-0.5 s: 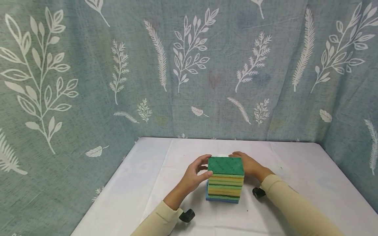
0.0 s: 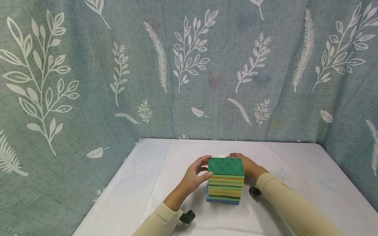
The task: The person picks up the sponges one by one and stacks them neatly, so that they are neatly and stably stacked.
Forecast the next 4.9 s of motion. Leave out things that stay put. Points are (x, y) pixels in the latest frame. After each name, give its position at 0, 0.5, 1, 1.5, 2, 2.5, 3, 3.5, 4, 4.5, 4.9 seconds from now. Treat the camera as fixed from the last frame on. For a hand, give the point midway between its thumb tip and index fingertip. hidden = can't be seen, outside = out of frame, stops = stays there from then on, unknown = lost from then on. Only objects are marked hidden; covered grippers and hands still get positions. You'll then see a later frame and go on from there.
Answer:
white rectangular sponge: hidden hidden hidden (236, 157) (240, 156) (244, 155) (242, 151) (241, 147) (236, 153) (230, 161) (228, 165)
right hand: (217, 163) (217, 164) (223, 161) (229, 158) (234, 158) (236, 158) (235, 153) (234, 149) (230, 155) (224, 163) (222, 167)

